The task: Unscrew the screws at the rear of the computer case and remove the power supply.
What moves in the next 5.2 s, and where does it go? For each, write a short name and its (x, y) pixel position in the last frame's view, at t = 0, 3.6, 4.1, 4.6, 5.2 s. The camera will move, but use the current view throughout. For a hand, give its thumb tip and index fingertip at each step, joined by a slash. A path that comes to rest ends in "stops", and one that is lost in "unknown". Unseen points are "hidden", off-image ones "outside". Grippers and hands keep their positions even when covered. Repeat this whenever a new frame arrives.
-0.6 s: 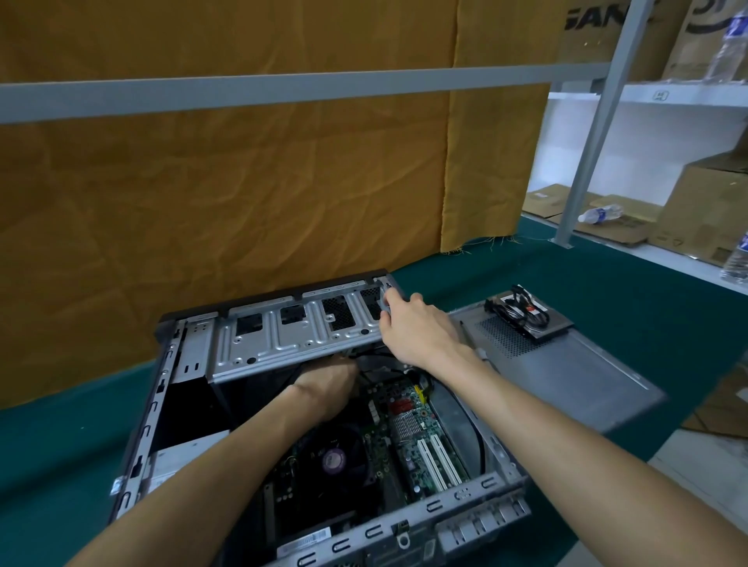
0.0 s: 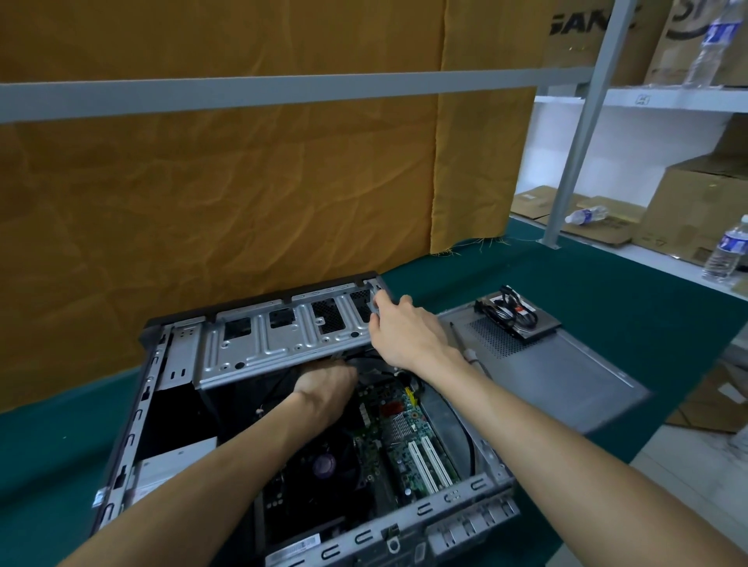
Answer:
left hand: (336, 381)/(346, 368) (272, 348)/(281, 340) (274, 348)/(280, 338) stops
right hand: (376, 310)/(384, 306) (332, 388)/(334, 375) unknown

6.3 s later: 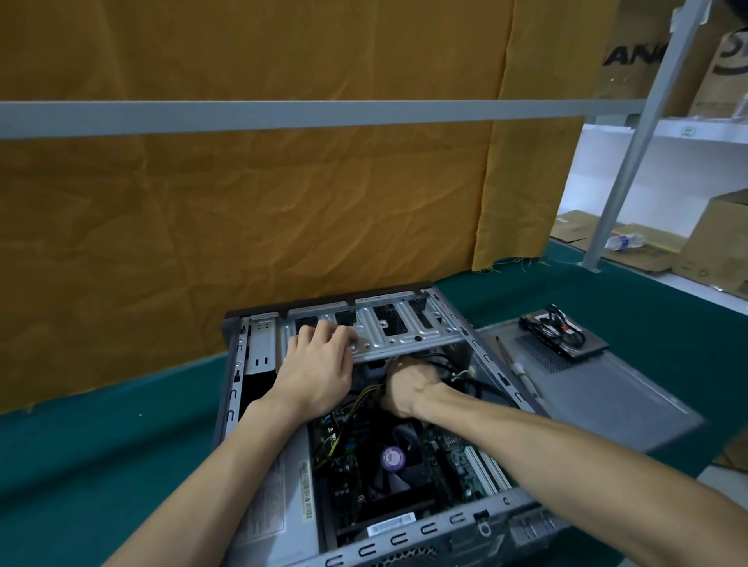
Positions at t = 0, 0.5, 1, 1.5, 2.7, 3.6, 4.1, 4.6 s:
left hand: (348, 343)/(352, 336) (349, 344)/(353, 336) (347, 344)/(353, 335) (347, 344)/(352, 338) (315, 338)/(314, 328) (309, 337)/(317, 321) stops
right hand: (391, 397)/(395, 393) (397, 394)/(402, 393) (402, 393)/(400, 386) (400, 383)/(399, 377) (383, 400)/(387, 395) (391, 395)/(381, 397) stops

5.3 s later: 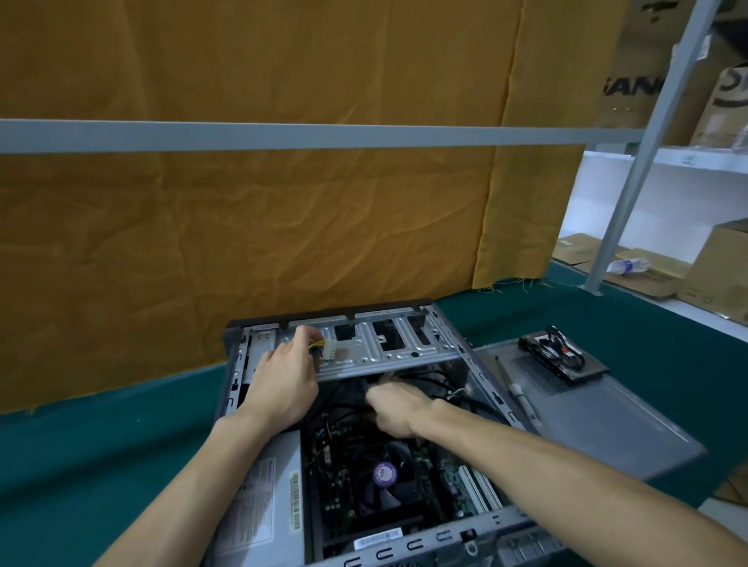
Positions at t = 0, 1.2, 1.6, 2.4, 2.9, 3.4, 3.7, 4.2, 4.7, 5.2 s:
gray power supply with cables: (262, 503) (262, 503) (262, 503) (265, 533) (269, 533) (269, 520) (273, 499) (280, 490) (276, 500) (280, 487)
left hand: (306, 354)/(317, 335) (313, 380)/(313, 338) (259, 397)/(273, 366) outside/(235, 523) outside/(235, 525) outside/(234, 524) outside/(236, 516) outside/(232, 520) outside/(221, 492) outside/(220, 508)
right hand: (387, 409)/(381, 410) (350, 411)/(358, 405) (283, 385)/(299, 352) (231, 443)/(290, 421) (238, 437)/(285, 430) (237, 429)/(281, 432) (250, 411)/(288, 436) (252, 412)/(293, 443) (242, 413)/(283, 413) (243, 411)/(276, 451)

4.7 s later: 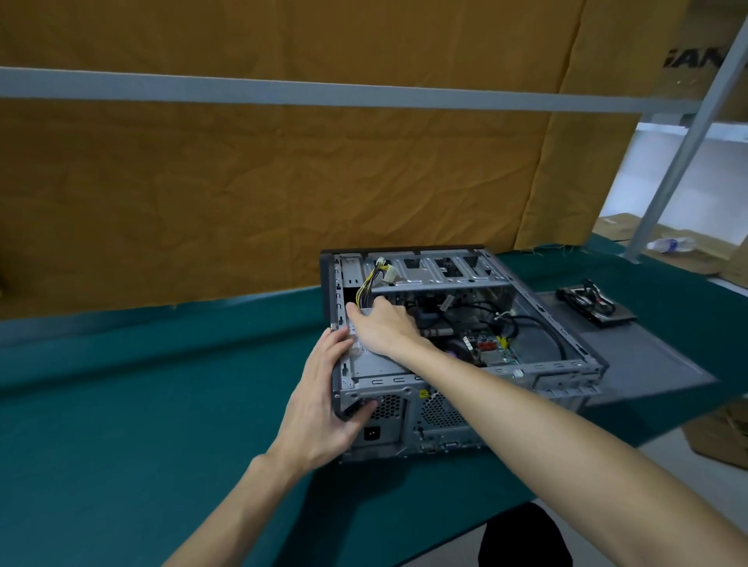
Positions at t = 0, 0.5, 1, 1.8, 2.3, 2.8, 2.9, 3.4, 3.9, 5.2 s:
gray power supply with cables: (378, 357) (376, 354) (377, 352) (377, 352) (376, 351) (393, 346) (389, 344) (407, 345) (447, 263) (567, 277)
left hand: (377, 398)/(352, 335) (361, 385)/(353, 343) (328, 315)/(325, 309) (331, 319)/(338, 341) (331, 317)/(341, 339) (331, 317)/(337, 336) (331, 316)/(336, 338) (340, 310)/(360, 295) (411, 247)/(411, 275) (562, 293)/(556, 241)
right hand: (350, 302)/(371, 313) (351, 300)/(373, 330) (354, 300)/(378, 328) (356, 298)/(380, 327) (353, 299)/(376, 329) (384, 288)/(405, 320) (373, 283)/(399, 324) (368, 326)/(411, 302) (466, 228)/(473, 224) (579, 320)/(585, 328)

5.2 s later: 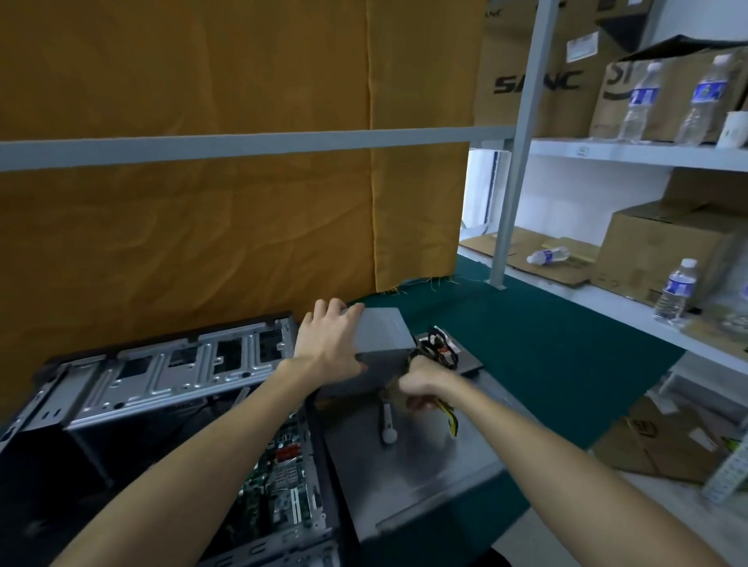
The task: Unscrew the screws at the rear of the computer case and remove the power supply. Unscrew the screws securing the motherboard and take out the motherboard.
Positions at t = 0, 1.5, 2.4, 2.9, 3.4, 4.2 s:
open desktop computer case: (175, 462) (175, 462) (175, 462) (175, 462) (174, 493) (115, 560)
gray power supply with cables: (368, 348) (367, 351) (384, 344) (385, 343) (375, 342) (375, 342)
white and gray screwdriver: (387, 421) (436, 438) (440, 349) (433, 362) (316, 385) (269, 436)
left hand: (369, 366)/(360, 301) (357, 362)/(355, 315) (377, 352)/(371, 310) (380, 351)/(369, 310) (211, 411)/(221, 361) (45, 490)/(118, 416)
right hand: (401, 393)/(409, 402) (422, 422)/(429, 420) (427, 360)/(439, 340) (414, 327)/(418, 341) (271, 415)/(321, 420) (260, 426)/(278, 405)

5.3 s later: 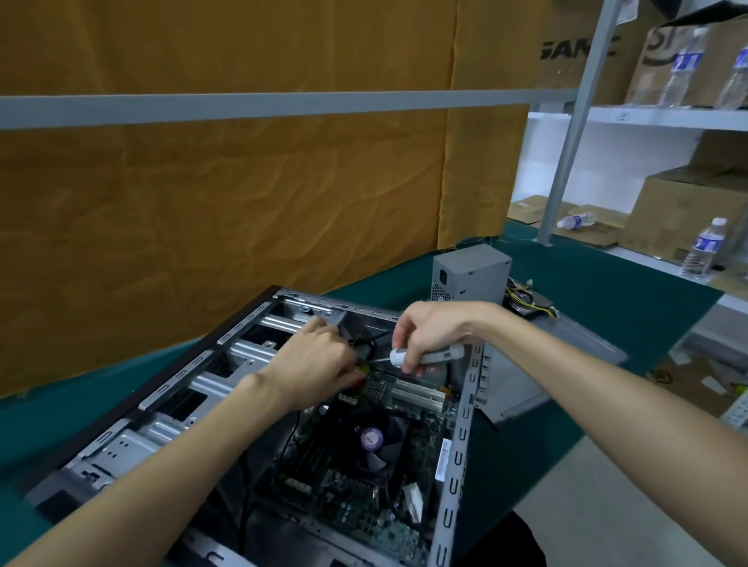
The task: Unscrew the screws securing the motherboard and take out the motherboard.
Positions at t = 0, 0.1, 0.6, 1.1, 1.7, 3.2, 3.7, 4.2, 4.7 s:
white and gray screwdriver: (406, 358) (407, 364) (383, 322) (367, 337) (367, 336) (362, 343) (364, 341) (358, 353) (354, 355)
left hand: (365, 370)/(344, 370) (356, 378)/(349, 363) (375, 365)/(366, 370) (365, 374)/(360, 376) (366, 373)/(359, 379) (360, 397)/(351, 399) (356, 400)/(349, 400) (363, 398)/(360, 382) (355, 395)/(358, 379)
right hand: (407, 369)/(401, 353) (407, 372)/(399, 359) (364, 313)/(381, 298) (349, 330)/(364, 314) (349, 329)/(364, 313) (357, 341)/(340, 315) (356, 342)/(345, 321) (358, 352)/(345, 346) (355, 361)/(346, 348)

